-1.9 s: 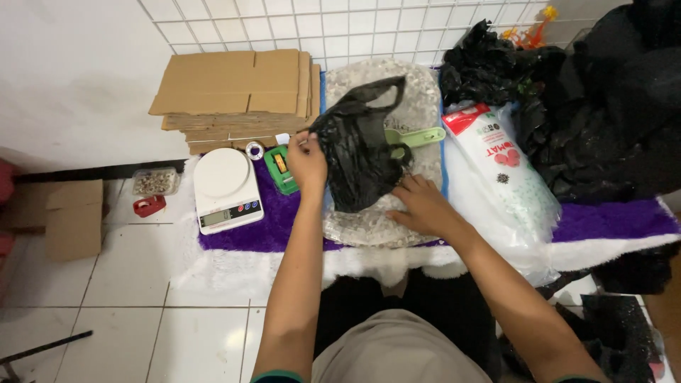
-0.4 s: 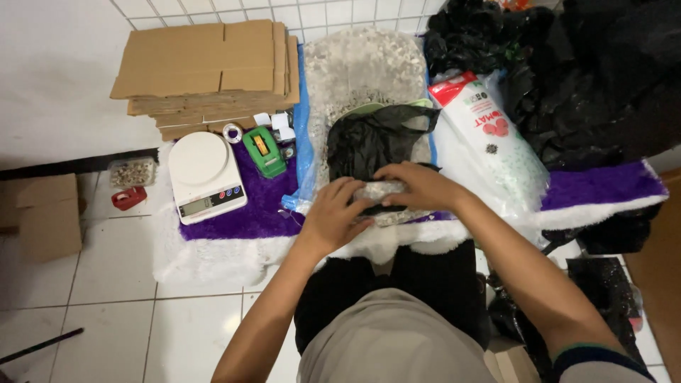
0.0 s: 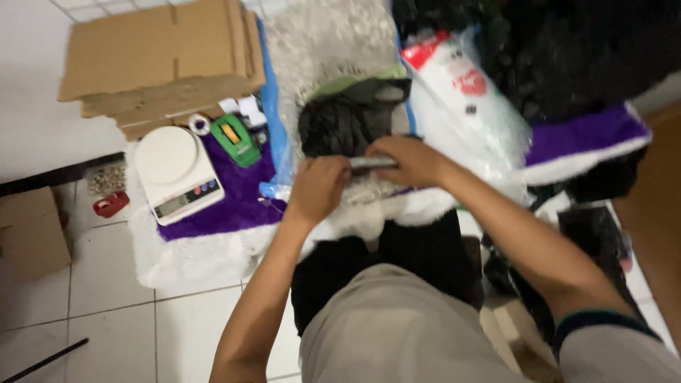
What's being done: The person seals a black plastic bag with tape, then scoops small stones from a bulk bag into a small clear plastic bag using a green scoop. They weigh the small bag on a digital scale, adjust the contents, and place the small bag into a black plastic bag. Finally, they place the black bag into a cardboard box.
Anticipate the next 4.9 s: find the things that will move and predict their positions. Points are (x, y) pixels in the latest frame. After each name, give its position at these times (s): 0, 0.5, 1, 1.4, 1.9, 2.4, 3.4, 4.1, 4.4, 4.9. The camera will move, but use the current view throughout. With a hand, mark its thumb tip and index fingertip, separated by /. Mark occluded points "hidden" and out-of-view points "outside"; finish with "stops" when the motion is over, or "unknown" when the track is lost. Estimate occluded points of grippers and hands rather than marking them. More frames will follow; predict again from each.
black plastic bag: (346, 130) (344, 139) (344, 135) (351, 136) (353, 141) (356, 151) (356, 162) (346, 158) (340, 163) (335, 161)
left hand: (351, 174)/(351, 166) (320, 151)/(311, 151) (366, 181)/(365, 158) (358, 180)/(359, 164) (358, 190)/(355, 160) (355, 181)/(348, 167) (346, 188)/(344, 155) (363, 181)/(357, 178) (357, 169)/(360, 175) (349, 153)/(339, 161)
right hand: (377, 177)/(370, 156) (374, 161)/(374, 162) (372, 159)/(373, 162) (366, 183)/(358, 169) (366, 172)/(358, 165) (370, 182)/(363, 165) (372, 169)/(364, 164) (363, 163)/(358, 153) (365, 168)/(358, 156) (362, 172)/(365, 160)

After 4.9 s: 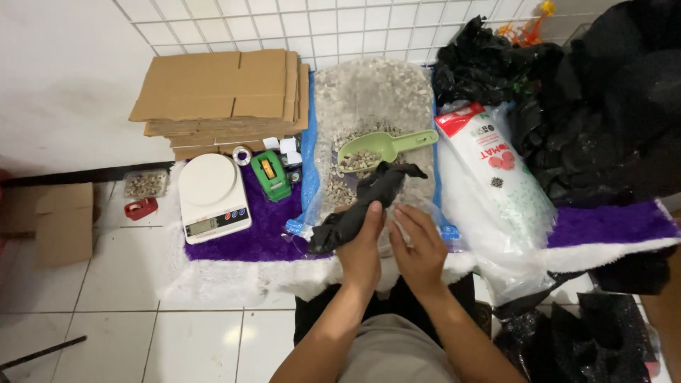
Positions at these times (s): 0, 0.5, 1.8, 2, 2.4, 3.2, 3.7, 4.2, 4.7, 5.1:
black plastic bag: (364, 209) (375, 226) (389, 204) (396, 210) (378, 211) (371, 213) (373, 206) (374, 202) (374, 221) (374, 221)
brown cardboard box: (212, 85) (212, 85) (212, 85) (212, 85) (212, 85) (212, 85) (216, 82) (217, 77) (326, 211) (343, 197)
left hand: (379, 203)/(368, 209) (407, 223)/(391, 234) (380, 227)/(359, 206) (394, 228)/(355, 194) (379, 213)/(361, 193) (356, 217)/(353, 184) (258, 120)/(252, 91) (251, 58)/(249, 57) (334, 132)/(332, 131) (346, 166)/(311, 148)
right hand: (389, 223)/(394, 213) (414, 207)/(420, 182) (402, 206)/(417, 196) (390, 206)/(411, 194) (388, 211)/(406, 190) (365, 232)/(367, 200) (365, 222)/(368, 196) (364, 221)/(373, 180) (334, 251)/(398, 157) (398, 231)/(391, 208)

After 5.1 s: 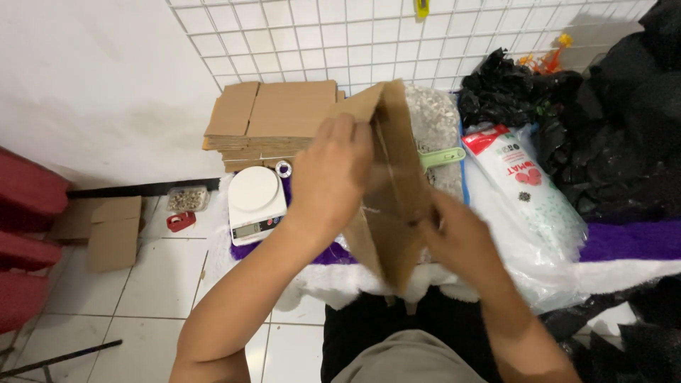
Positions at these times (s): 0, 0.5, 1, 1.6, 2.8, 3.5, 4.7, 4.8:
brown cardboard box: (381, 186) (426, 202) (413, 204) (412, 194) stops
left hand: (385, 159)/(358, 141) (358, 226)/(354, 205) (397, 239)/(371, 207) (380, 252)/(372, 183) (408, 232)/(412, 160) (412, 228)/(413, 184) (376, 199)/(365, 203) (370, 198)/(367, 202)
right hand: (425, 225)/(419, 206) (480, 179)/(473, 171) (457, 168)/(474, 155) (455, 245)/(452, 219) (460, 171)/(480, 127) (438, 200)/(448, 198) (405, 215)/(405, 191) (386, 239)/(379, 206)

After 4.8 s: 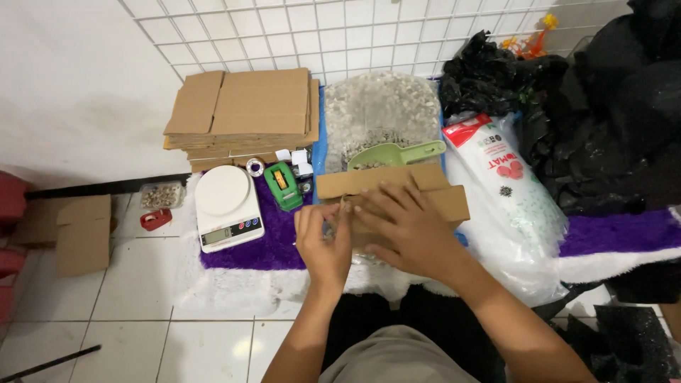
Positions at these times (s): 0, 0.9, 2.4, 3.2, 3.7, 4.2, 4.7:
black plastic bag: (389, 215) (389, 215) (389, 215) (389, 215) (378, 219) (407, 209) (446, 172)
brown cardboard box: (392, 204) (390, 202) (395, 193) (351, 162) (350, 164) (348, 163) (355, 169)
left hand: (347, 205)/(343, 211) (345, 223)/(299, 180) (353, 201)/(320, 174) (324, 215)/(307, 209) (324, 220)/(306, 211) (313, 186)/(288, 181) (308, 177)/(293, 178)
right hand: (367, 249)/(357, 214) (469, 192)/(477, 146) (499, 180)/(472, 141) (410, 187)/(414, 170) (367, 233)/(379, 206) (398, 227)/(407, 205) (430, 177)/(448, 167)

